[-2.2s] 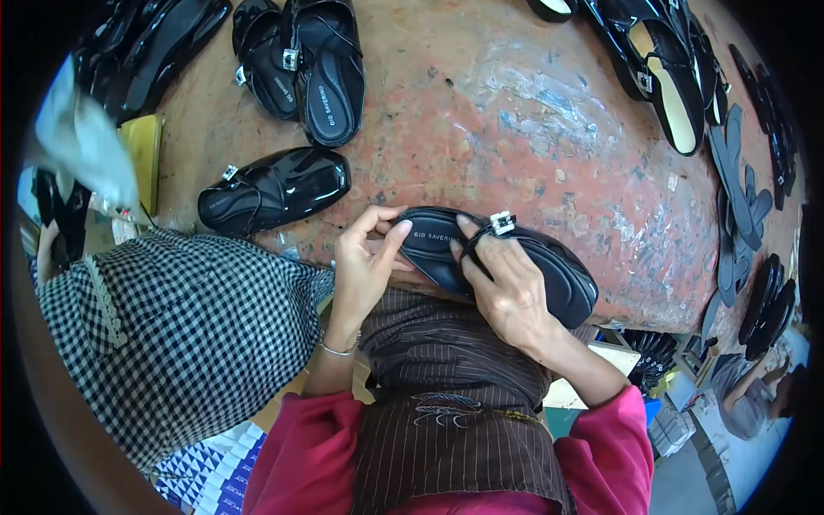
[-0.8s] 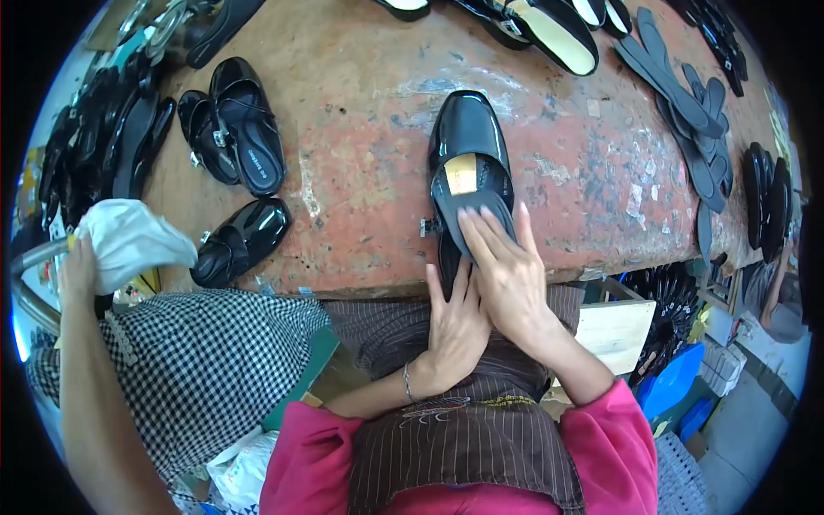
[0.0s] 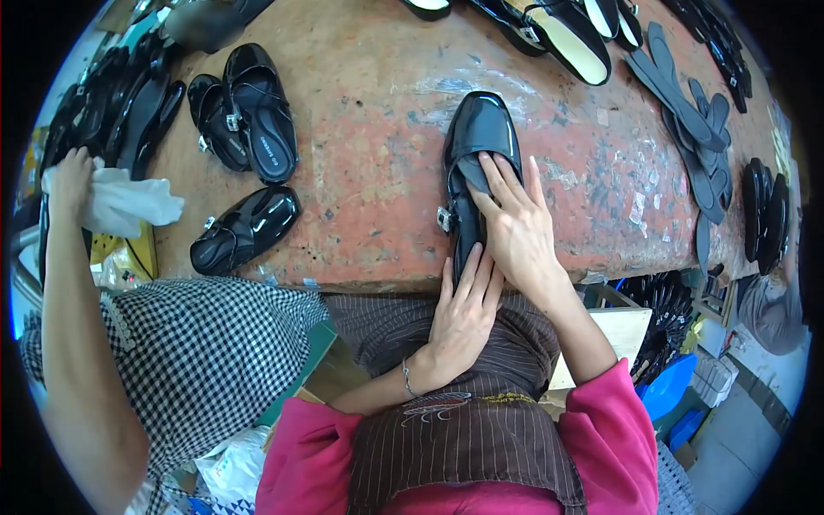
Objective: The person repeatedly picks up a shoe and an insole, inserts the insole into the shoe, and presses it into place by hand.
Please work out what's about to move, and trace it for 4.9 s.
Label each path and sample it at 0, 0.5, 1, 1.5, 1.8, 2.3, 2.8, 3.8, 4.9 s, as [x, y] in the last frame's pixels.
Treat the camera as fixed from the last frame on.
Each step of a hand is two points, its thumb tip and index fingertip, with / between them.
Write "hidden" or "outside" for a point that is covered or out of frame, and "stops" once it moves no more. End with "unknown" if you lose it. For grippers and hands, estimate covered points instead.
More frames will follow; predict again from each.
black patent mule with buckle: [479, 180] [476, 178] [480, 162] [476, 166] [472, 157] [244, 94] [274, 113] stops
black branded insole: [474, 200] [471, 190] [478, 184] [394, 151] [335, 133] [242, 112] [267, 134] stops
black branded insole: hidden hidden outside outside outside outside outside outside [669, 146]
black patent mule with buckle: [560, 35] [560, 35] [560, 35] [560, 35] [560, 35] [560, 35] [560, 35] [560, 35] [531, 23]
black branded insole: hidden hidden hidden hidden hidden hidden hidden [653, 165] [649, 141]
left hand: [496, 304]/[497, 265] [492, 307]/[495, 279] [494, 307]/[493, 272] [493, 301]/[492, 258] [511, 280]/[491, 240] [271, 171]/[264, 170] unknown
right hand: [487, 213]/[476, 183] [459, 235]/[461, 205] [468, 219]/[470, 177] [470, 168]/[473, 165] [467, 171]/[466, 153] [675, 105]/[682, 92] [659, 121]/[675, 106] [671, 175]/[674, 149] [675, 173]/[696, 168]

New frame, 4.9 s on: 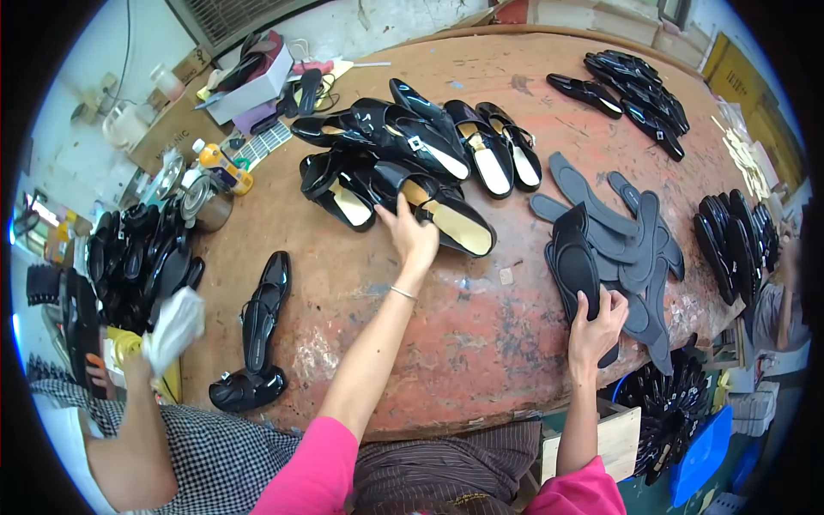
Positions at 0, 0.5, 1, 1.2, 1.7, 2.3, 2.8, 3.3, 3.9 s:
black patent mule with buckle: [479, 148] [479, 148] [479, 148] [482, 145] [450, 325] [391, 388] [394, 385] [393, 386] [378, 386]
black branded insole: [579, 270] [585, 264] [584, 256] [583, 250] [616, 290] [535, 358] [507, 374] [484, 381] [454, 373]
black patent mule with buckle: [438, 210] [324, 256] [350, 262] stops
black patent mule with buckle: hidden [341, 229] [327, 219] stops
left hand: [429, 220]/[397, 192] [319, 244]/[313, 226] [466, 194]/[458, 183] [495, 179]/[479, 179] [386, 353]/[388, 346] [363, 428]/[361, 415] [350, 418]/[348, 404] [346, 418]/[343, 409] [421, 418]/[420, 411]
right hand: [585, 296]/[605, 280] [596, 282]/[606, 265] [604, 289]/[603, 283] [590, 288]/[603, 268] [624, 303]/[633, 267] [547, 368]/[539, 331] [534, 347]/[492, 338] [492, 363]/[488, 339] [452, 367]/[455, 353]

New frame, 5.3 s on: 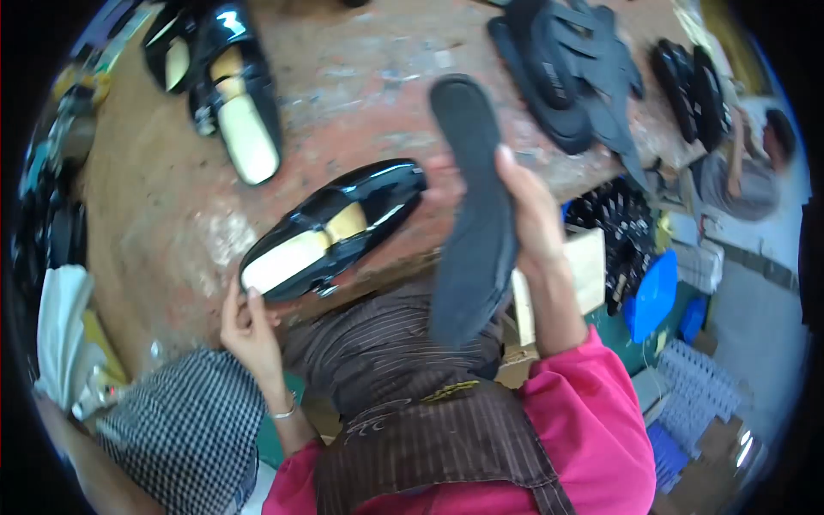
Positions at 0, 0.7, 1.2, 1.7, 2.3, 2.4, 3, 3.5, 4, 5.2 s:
black patent mule with buckle: [335, 229] [346, 237] [338, 240] [349, 234] [342, 202] [336, 195] [344, 179] [346, 177] [327, 174] [162, 274]
black branded insole: [474, 212] [379, 228] [374, 231] [374, 219] [365, 219] [368, 230] [354, 199] [352, 185] hidden [172, 283]
black patent mule with buckle: [239, 97] [239, 97] [239, 97] [239, 97] [239, 97] [239, 97] [239, 97] [239, 97] [239, 97] [327, 232]
black branded insole: [543, 51] [543, 51] [543, 51] [543, 51] [543, 51] [543, 51] [543, 51] [543, 51] [543, 51] [589, 216]
left hand: [252, 289]/[235, 271] [294, 278]/[265, 259] [279, 265]/[266, 261] [263, 253]/[265, 261] [378, 299]/[365, 311] [401, 307]/[384, 285] [391, 284]/[382, 259] [390, 288]/[384, 271] [396, 272]/[385, 251] [257, 256]/[261, 244]
right hand: [503, 148]/[448, 169] [332, 266]/[316, 259] [320, 268]/[305, 260] [342, 274]/[320, 261] [328, 203]/[318, 175] [378, 258]/[365, 244] [340, 197]/[330, 154] [341, 224]/[329, 178] [317, 188]/[323, 180] [598, 166]/[560, 138]

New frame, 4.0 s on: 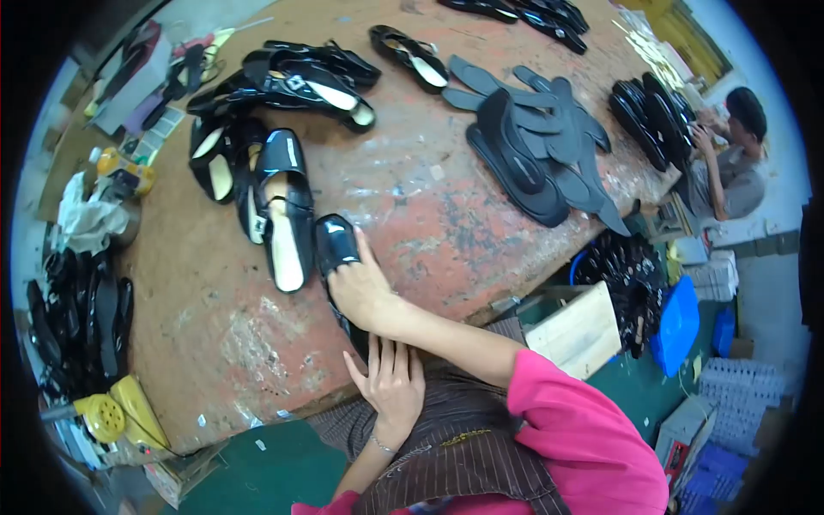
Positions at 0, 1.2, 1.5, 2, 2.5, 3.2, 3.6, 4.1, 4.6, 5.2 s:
black patent mule with buckle: [345, 277] [200, 359] stops
black patent mule with buckle: [283, 209] [346, 327] [349, 349] [333, 353] [324, 356] [319, 357] [320, 357] [334, 350] [337, 318] [348, 297]
black branded insole: [511, 139] [556, 277] [481, 277] [393, 328] [343, 345] [336, 350] [343, 349] [359, 338] [361, 328] [364, 308]
left hand: [411, 354]/[399, 337] [291, 344]/[294, 335] [287, 375]/[272, 362] [294, 376]/[272, 365] [303, 380]/[273, 363] [295, 370]/[281, 366] [283, 363]/[282, 367] [278, 363]/[279, 369] [386, 384]/[377, 397] [402, 374]/[387, 350]
right hand: [338, 289]/[342, 282] [555, 231]/[522, 217] [512, 249]/[478, 211] [393, 345]/[373, 339] [331, 362]/[318, 356] [319, 367]/[304, 360] [332, 372]/[301, 369] [338, 371]/[315, 363] [333, 293]/[324, 277] [359, 316]/[343, 292]

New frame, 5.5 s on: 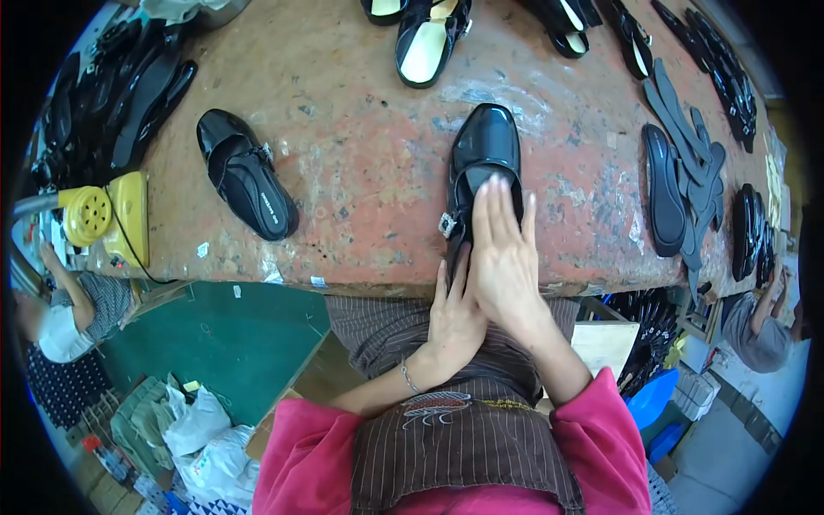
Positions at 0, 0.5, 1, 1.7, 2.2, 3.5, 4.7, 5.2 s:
black patent mule with buckle: [482, 191] [480, 185] [433, 167] [208, 136] stops
black branded insole: [479, 206] hidden hidden [220, 166] stops
black patent mule with buckle: [431, 36] [431, 36] [431, 36] [439, 18] [449, 234] [434, 235] [478, 192] [478, 184]
black branded insole: [664, 189] [664, 189] [664, 189] [671, 217] [590, 245] [441, 234] [475, 229] [470, 204]
left hand: [489, 302]/[488, 268] [483, 299]/[486, 268] [415, 279]/[403, 245] [434, 43]/[408, 10] [393, 208]/[413, 190] [372, 252]/[349, 234] [496, 317]/[489, 295] [483, 298]/[489, 264]
right hand: [482, 238]/[487, 184] [477, 193]/[478, 169] [603, 195]/[590, 174] [704, 203]/[673, 166] [588, 271]/[584, 242] [432, 256]/[408, 249] [499, 235]/[503, 225] [490, 217]/[483, 174]

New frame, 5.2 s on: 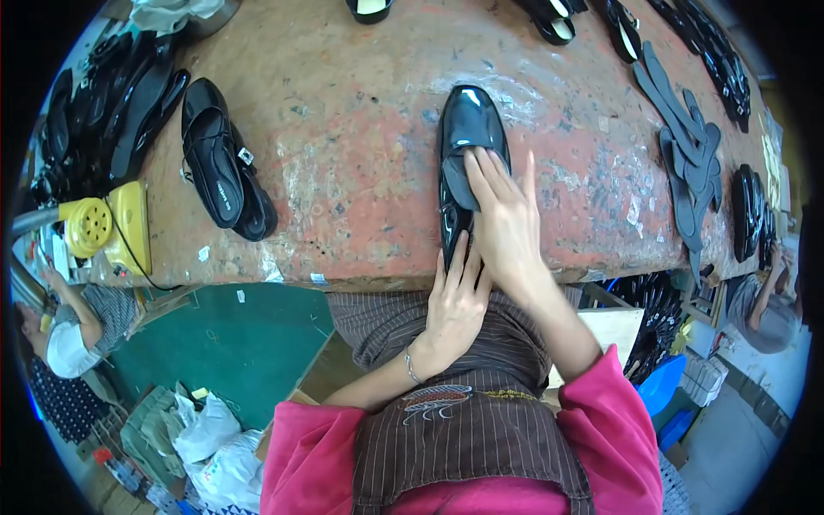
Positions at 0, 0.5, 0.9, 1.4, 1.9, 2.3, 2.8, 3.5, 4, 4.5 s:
black patent mule with buckle: [471, 174] [472, 174] [465, 167] [466, 155] [223, 146] [227, 154] stops
black branded insole: [463, 193] [464, 191] [463, 185] [462, 178] [216, 168] [221, 177] stops
black branded insole: hidden hidden hidden [697, 112] [682, 102] [729, 121] outside [635, 239] [584, 226] [444, 205]
black patent mule with buckle: outside outside outside outside outside outside [318, 25] [319, 62] stops
black patent mule with buckle: outside outside outside outside outside outside outside [480, 202] [443, 215] [436, 218]
left hand: [482, 287]/[487, 253] [480, 290]/[485, 266] [478, 287]/[485, 264] [484, 249]/[479, 234] [223, 198]/[209, 197] outside [302, 61]/[261, 37] [454, 186]/[457, 188] [369, 242]/[340, 217] [373, 249]/[344, 218]
right hand: [484, 204]/[474, 162] [466, 193]/[477, 148] [457, 173]/[461, 161] [486, 182]/[476, 168] [663, 102]/[667, 96] [733, 118]/[705, 94] outside [642, 215]/[594, 202] [543, 249]/[531, 220] [424, 244]/[419, 237]

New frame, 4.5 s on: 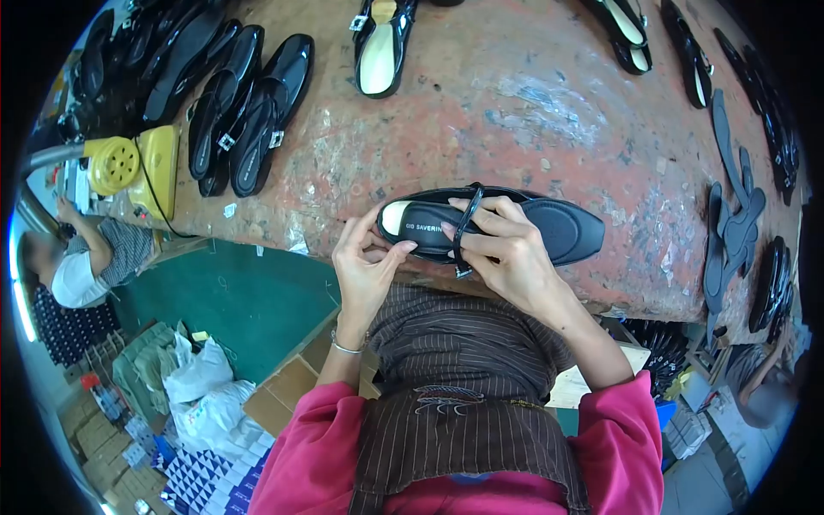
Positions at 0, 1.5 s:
black branded insole: [500, 228] [456, 221]
left hand: [408, 242]/[384, 204] [399, 210]/[391, 213]
right hand: [463, 252]/[459, 243] [451, 259]/[423, 230]

